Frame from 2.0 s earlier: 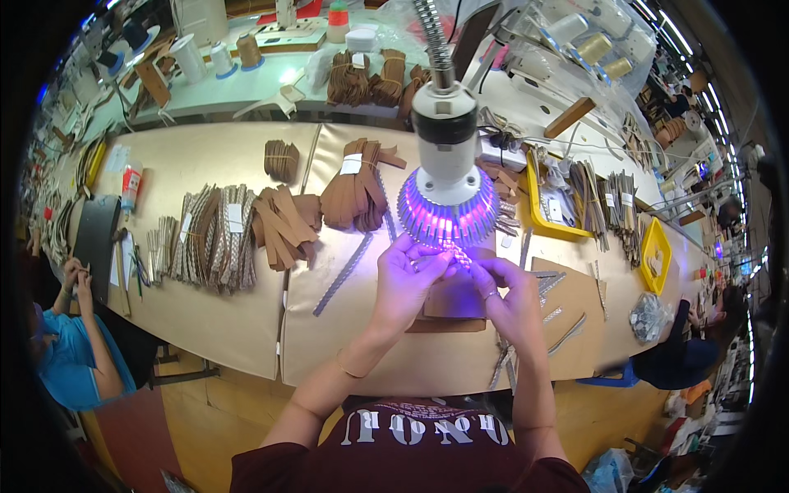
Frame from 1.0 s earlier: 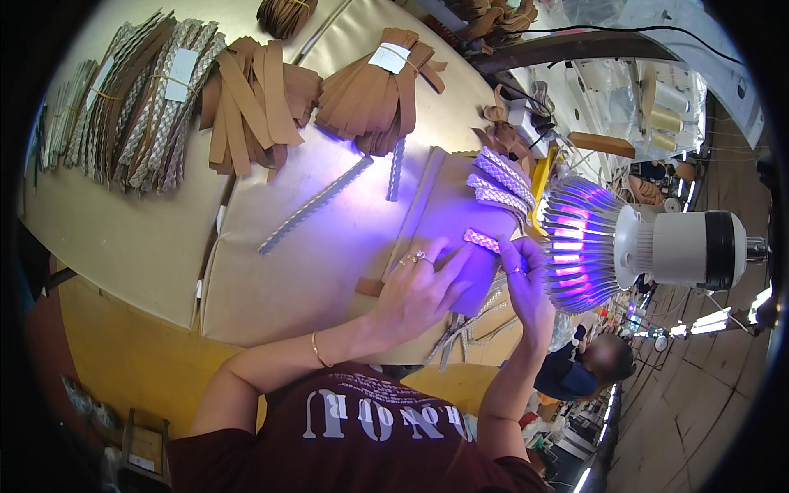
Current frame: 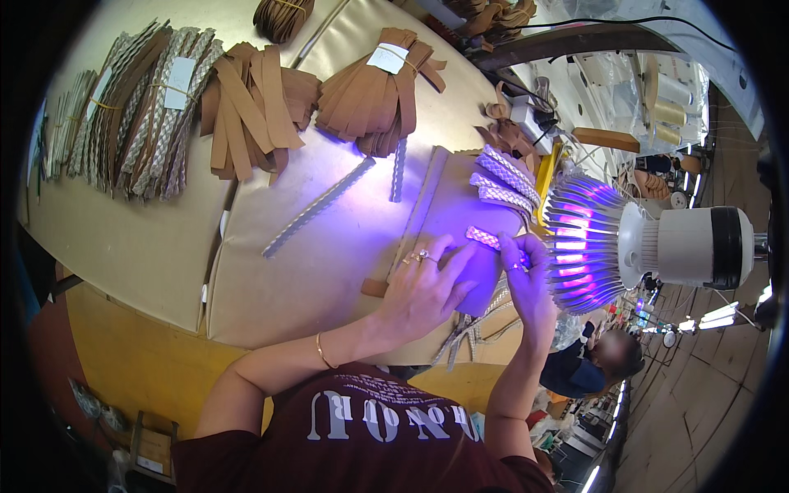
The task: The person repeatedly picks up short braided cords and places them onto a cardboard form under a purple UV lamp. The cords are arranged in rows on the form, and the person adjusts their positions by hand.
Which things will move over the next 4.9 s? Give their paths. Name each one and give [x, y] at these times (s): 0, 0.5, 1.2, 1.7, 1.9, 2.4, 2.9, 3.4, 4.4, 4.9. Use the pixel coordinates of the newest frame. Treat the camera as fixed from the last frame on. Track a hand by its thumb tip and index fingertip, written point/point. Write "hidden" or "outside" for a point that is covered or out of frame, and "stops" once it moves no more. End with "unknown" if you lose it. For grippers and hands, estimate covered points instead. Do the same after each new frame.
left hand: [468, 284]/[472, 241] [469, 284]/[466, 230] [460, 279]/[457, 228] [458, 286]/[463, 236] [457, 287]/[467, 239] [450, 287]/[461, 236] [451, 287]/[461, 238] [454, 289]/[460, 238] [453, 295]/[453, 237] [456, 300]/[465, 231]
right hand: [504, 238]/[508, 255] [508, 250]/[510, 248] [496, 257]/[502, 252] [500, 243]/[504, 248] [510, 247]/[510, 250] [503, 245]/[500, 250] [501, 240]/[491, 248] [495, 239]/[490, 242] [492, 246]/[491, 247] [499, 249]/[497, 260]

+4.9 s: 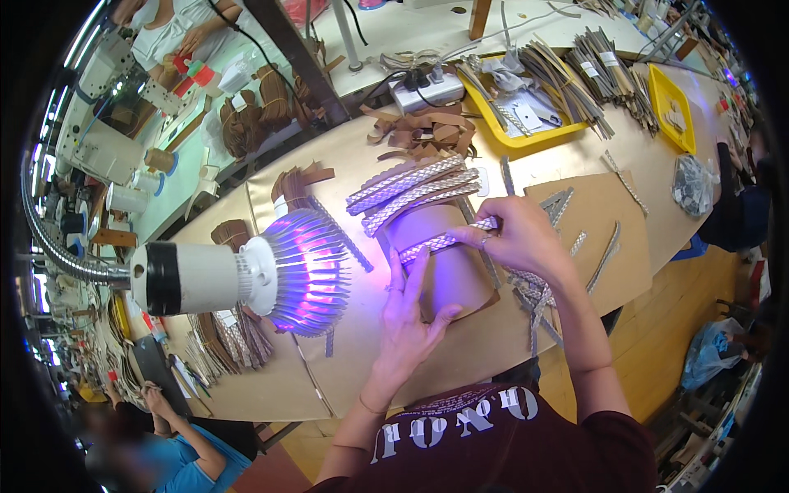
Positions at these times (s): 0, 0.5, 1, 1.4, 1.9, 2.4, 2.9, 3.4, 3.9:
braided cord: [441, 242] [435, 243] [429, 248] [432, 234] [430, 262] [434, 264] stops
left hand: [463, 305]/[419, 249] [458, 304]/[412, 251] [453, 308]/[408, 256] [445, 292]/[409, 246] [464, 311]/[446, 267] [474, 307]/[447, 265] unknown
right hand: [457, 235]/[487, 234] [467, 226]/[476, 238] [451, 237]/[463, 252] [448, 223]/[456, 238] [446, 251]/[460, 259] [447, 255]/[463, 263] [455, 248]/[470, 253] [454, 253]/[469, 254] [453, 258]/[469, 256]

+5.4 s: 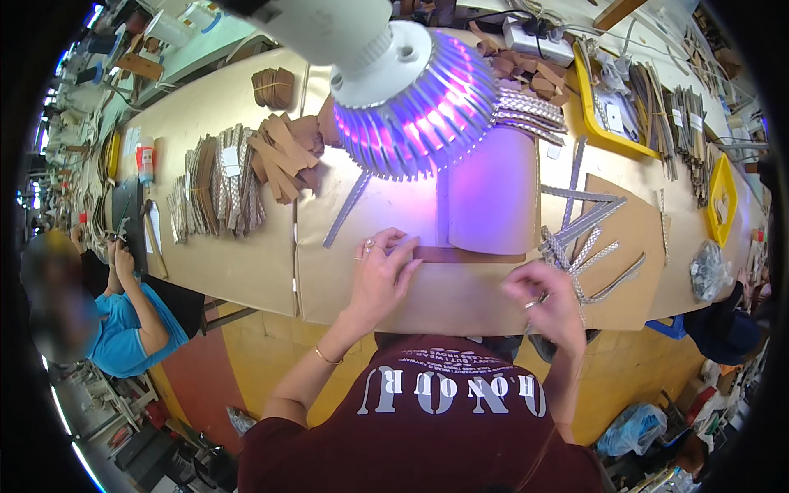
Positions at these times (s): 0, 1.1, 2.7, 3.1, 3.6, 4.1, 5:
stack of brown leather strips: [466, 255] [468, 258] [461, 296] [461, 296] [437, 262] [437, 263] [441, 269]
left hand: [417, 259]/[415, 239] [411, 275]/[414, 271] [453, 155]/[451, 162] [437, 221]/[437, 208] [417, 268]/[427, 255] [420, 272]/[426, 259] [422, 268]/[423, 264]
right hand: [504, 287]/[511, 286] [437, 276]/[434, 263] [548, 170]/[545, 182] [573, 207]/[574, 207] [440, 263]/[447, 251] [443, 268]/[450, 258] [444, 280]/[451, 273]

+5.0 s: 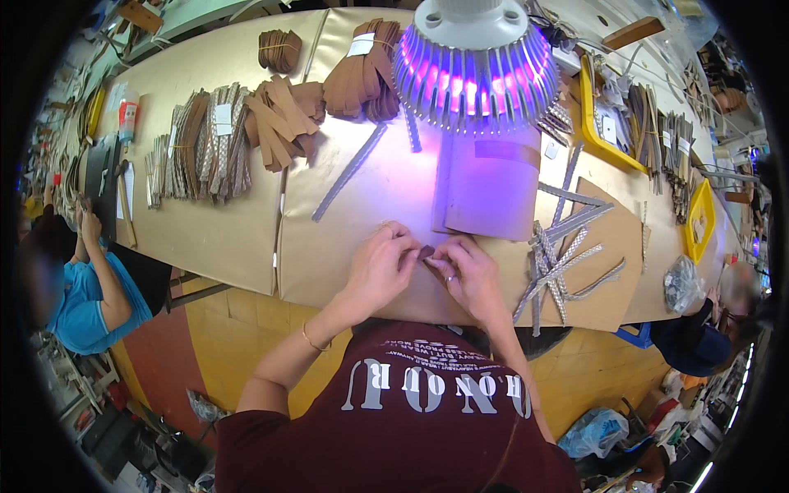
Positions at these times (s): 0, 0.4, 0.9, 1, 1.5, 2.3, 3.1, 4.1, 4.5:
braided cord: hidden hidden hidden hidden hidden [578, 252] [492, 174] [549, 169] [495, 199]
stack of brown leather strips: [428, 255] [411, 257] [427, 264] stops
brown leather strip: hidden [582, 315] [480, 276] [483, 258] [483, 185] [501, 190] stops
left hand: [410, 252]/[412, 248] [359, 245]/[360, 230] [470, 290]/[484, 258] [474, 273]/[481, 251] [416, 165]/[423, 160] [431, 219]/[430, 188] [439, 214]/[440, 190] [455, 172]/[461, 150] [457, 234]/[467, 214]
right hand: [433, 265]/[440, 259] [612, 323]/[605, 307] [487, 295]/[501, 269] [481, 294]/[493, 241] [516, 199]/[522, 208] [615, 215]/[614, 218] [530, 159]/[533, 157] [583, 170]/[586, 152] [492, 179]/[480, 179]

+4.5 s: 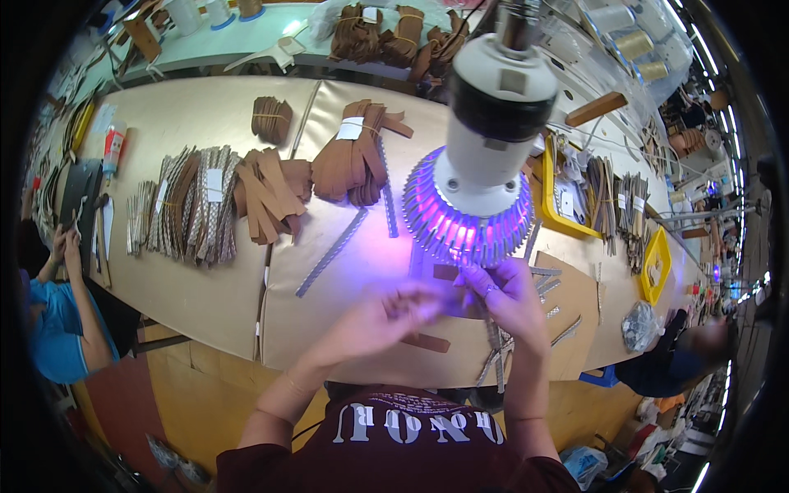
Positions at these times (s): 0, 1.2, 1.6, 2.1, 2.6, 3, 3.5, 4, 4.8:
braided cord: [466, 283] [463, 240] [465, 241] [466, 245] [469, 243] [471, 241] [464, 242] [454, 242] [475, 243]
left hand: [433, 314]/[440, 295] [460, 282]/[460, 251] [460, 283]/[460, 252] [461, 280]/[455, 259] [449, 274]/[447, 245] [446, 273]/[444, 237] [436, 276]/[438, 240] [457, 290]/[455, 248] [457, 288]/[452, 246]
right hand: [464, 268]/[453, 266] [491, 236]/[507, 222] [495, 236]/[511, 225] [489, 252]/[505, 222] [487, 244]/[505, 230] [501, 242]/[512, 246] [491, 243]/[499, 250] [479, 242]/[479, 246] [514, 251]/[530, 238]

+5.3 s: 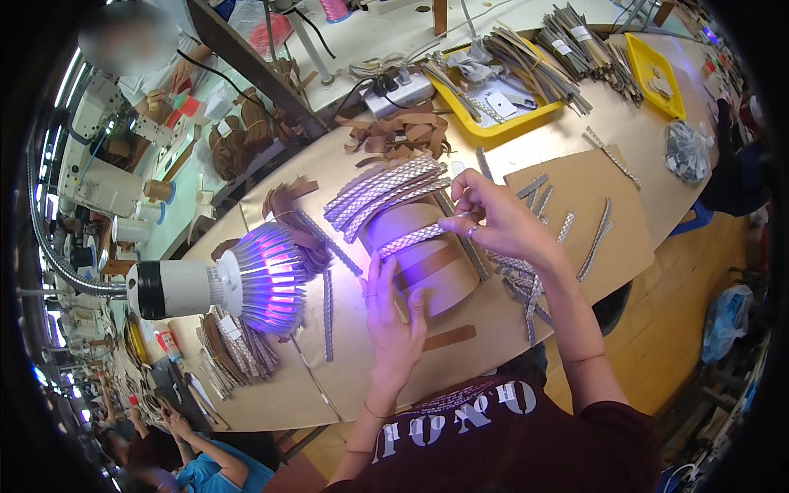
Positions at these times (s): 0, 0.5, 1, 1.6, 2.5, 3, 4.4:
braided cord: [412, 238] [408, 243] [407, 248] [396, 237] [390, 195] stops
braided cord: [530, 187] [530, 187] [530, 187] [530, 187] [530, 187] [506, 199] [574, 182]
left hand: [423, 289]/[392, 257] [418, 291]/[389, 258] [412, 293]/[388, 260] [394, 291]/[355, 262] [401, 285]/[387, 265] [384, 317]/[362, 295] [425, 311]/[418, 285]
right hand: [444, 226]/[458, 201] [441, 232]/[455, 209] [437, 234]/[450, 222] [444, 200]/[451, 214] [440, 250]/[451, 235] [538, 186]/[551, 186] [620, 157]/[617, 166]

